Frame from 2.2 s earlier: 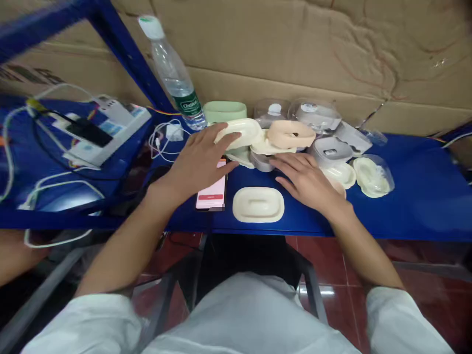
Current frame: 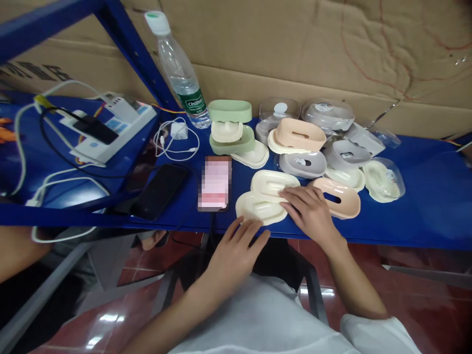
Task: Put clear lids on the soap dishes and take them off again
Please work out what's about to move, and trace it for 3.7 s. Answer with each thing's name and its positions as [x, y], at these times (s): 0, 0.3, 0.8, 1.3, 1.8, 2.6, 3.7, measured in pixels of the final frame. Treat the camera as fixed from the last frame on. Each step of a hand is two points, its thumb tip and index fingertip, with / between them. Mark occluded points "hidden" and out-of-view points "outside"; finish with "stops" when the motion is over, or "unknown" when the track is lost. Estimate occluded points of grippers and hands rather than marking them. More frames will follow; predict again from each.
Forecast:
cream oval soap dish base: [274, 184] [273, 182] [261, 182] stops
cream oval soap dish base: [260, 207] [255, 217] [257, 220] [257, 219] [262, 221] stops
peach slotted soap tray: [336, 199] [336, 199] [333, 197] [294, 213] [264, 220] [261, 219] [265, 218]
clear lid with sticker: [349, 151] [349, 151] [349, 151] [349, 151] [349, 151] [349, 151] [339, 172]
left hand: [253, 243]/[268, 234] [242, 248]/[264, 236] [245, 249]/[265, 240] [244, 243]/[260, 234] [245, 244]/[255, 229] [245, 240]/[254, 227] [248, 238]/[258, 227]
right hand: [284, 204]/[280, 194] [283, 202]/[275, 192] [303, 207]/[301, 187] [295, 234]/[291, 222] [271, 239]/[259, 232] [330, 196]/[333, 181] [338, 184]/[337, 165]

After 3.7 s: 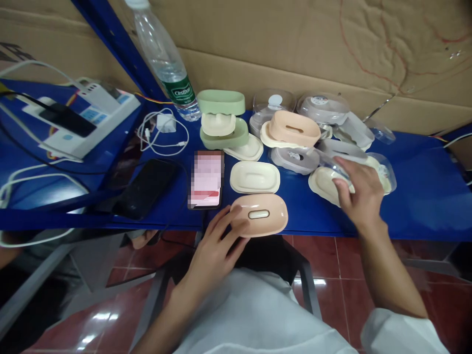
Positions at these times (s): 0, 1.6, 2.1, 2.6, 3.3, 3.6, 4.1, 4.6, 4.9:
cream scalloped soap dish base: [327, 185] [327, 185] [327, 185] [327, 185] [301, 202] [300, 206] [253, 212] [258, 214] [259, 217]
peach slotted soap tray: [259, 214] [260, 214] [420, 185] [414, 179] stops
clear lid with sticker: [336, 167] [263, 213] [424, 181] [417, 176] [420, 179] stops
grey slotted soap tray: [344, 151] [344, 151] [344, 151] [344, 151] [344, 151] [337, 157] [279, 210] [257, 214] [258, 217]
left hand: [242, 235]/[252, 224] [246, 235]/[244, 209] [249, 230]/[256, 213] [252, 227]/[259, 210] [264, 224]/[278, 202] [279, 236]/[295, 221] [247, 234]/[257, 216] [244, 235]/[251, 224] [246, 237]/[251, 225]
right hand: [333, 179]/[333, 159] [272, 235]/[262, 217] [398, 198]/[442, 184] [380, 176]/[380, 161] [320, 211]/[311, 195] [334, 169]/[334, 158] [283, 234]/[276, 223] [273, 234]/[261, 221] [286, 178]/[272, 164]

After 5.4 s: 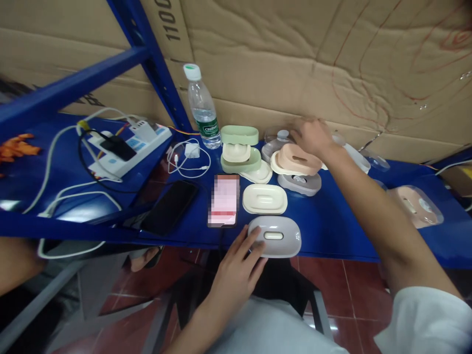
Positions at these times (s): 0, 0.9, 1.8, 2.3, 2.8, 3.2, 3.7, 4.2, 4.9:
cream oval soap dish base: [265, 200] [265, 200] [265, 200] [265, 200] [265, 200] [265, 200] [265, 200] [296, 208] [326, 207]
grey slotted soap tray: [274, 237] [274, 237] [273, 235] [273, 238] [272, 237] [273, 236] [271, 237] [270, 239] [264, 200]
clear lid with sticker: [284, 131] [285, 123] [274, 233] [274, 235] [273, 234] [273, 233] [271, 234] [270, 236] [265, 197]
peach slotted soap tray: [299, 159] [299, 159] [299, 159] [299, 159] [299, 159] [299, 159] [299, 159] [299, 159] [308, 169]
left hand: [261, 257]/[267, 244] [262, 255]/[266, 245] [260, 254]/[257, 226] [257, 256]/[262, 234] [256, 254]/[260, 231] [257, 255]/[258, 230] [259, 255]/[260, 233] [254, 255]/[257, 236] [256, 219]/[259, 201]

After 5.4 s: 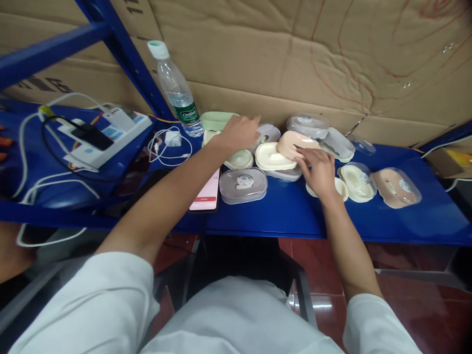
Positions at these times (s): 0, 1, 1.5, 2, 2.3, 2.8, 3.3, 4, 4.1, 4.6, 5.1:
peach slotted soap tray: [298, 147] [296, 161] [302, 157] [333, 173] [333, 174] [271, 213] [261, 214] [261, 215] [261, 216] [251, 215] [252, 212]
cream oval soap dish base: [274, 156] [274, 156] [280, 164] [295, 159] [290, 220] [255, 218] [266, 218] [268, 215] [270, 214] [268, 214] hidden
clear lid with sticker: [264, 134] [254, 134] [252, 137] [251, 140] [251, 140] [251, 140] [251, 140] [251, 140] [251, 140] [243, 131] [262, 215]
left hand: [257, 133]/[258, 123] [236, 145]/[243, 131] [255, 152]/[264, 149] [275, 167]/[279, 170] [272, 235]/[283, 232] [251, 235]/[258, 214] [249, 235]/[253, 219] [253, 233]/[257, 221] [254, 233]/[257, 221] [252, 234]/[254, 219] [246, 233]/[243, 208]
right hand: [298, 158]/[297, 151] [295, 178]/[289, 168] [306, 173]/[304, 165] [331, 188]/[328, 180] [333, 192]/[330, 181] [282, 235]/[270, 226] [269, 236]/[258, 228] [268, 203]/[255, 190] [255, 172]/[243, 154] [240, 165]/[233, 113] [271, 239]/[261, 209]

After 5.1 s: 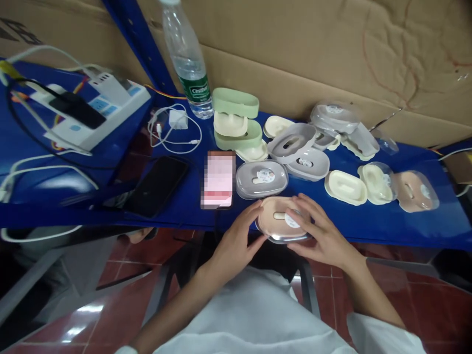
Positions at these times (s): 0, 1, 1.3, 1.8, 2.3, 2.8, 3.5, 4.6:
cream oval soap dish base: [346, 188] [346, 188] [346, 188] [346, 188] [346, 188] [331, 197] [317, 208] [293, 217]
peach slotted soap tray: [282, 219] [286, 222] [368, 188] [453, 205] [446, 200] [439, 194] stops
clear lid with sticker: [285, 218] [289, 219] [374, 186] [457, 203] [451, 197] [444, 192] stops
grey slotted soap tray: [307, 164] [307, 164] [307, 164] [307, 164] [307, 164] [307, 164] [330, 164] [292, 217]
left hand: [264, 233]/[265, 209] [272, 237]/[274, 209] [260, 234]/[267, 214] [266, 238]/[275, 227] [270, 233]/[276, 225] [271, 234]/[276, 225] [300, 225]/[307, 219] [273, 236]/[283, 216]
right hand: [290, 241]/[285, 212] [287, 242]/[286, 219] [350, 205]/[383, 183] [436, 188]/[469, 192] unknown

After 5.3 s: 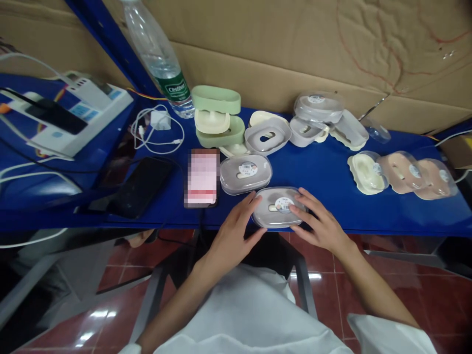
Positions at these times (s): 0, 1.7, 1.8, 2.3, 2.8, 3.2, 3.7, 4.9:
grey slotted soap tray: [279, 208] hidden [403, 144] stops
clear lid with sticker: [281, 206] hidden [406, 141] stops
cream scalloped soap dish base: [212, 121] [212, 121] [212, 121] [212, 121] [212, 121] [212, 121] [212, 121] [206, 136]
left hand: [261, 227]/[262, 196] [258, 224]/[267, 216] [259, 223]/[267, 216] [248, 227]/[263, 222] [213, 205]/[233, 193] [223, 223]/[236, 217] [204, 146]/[210, 129] [185, 156]/[195, 158]

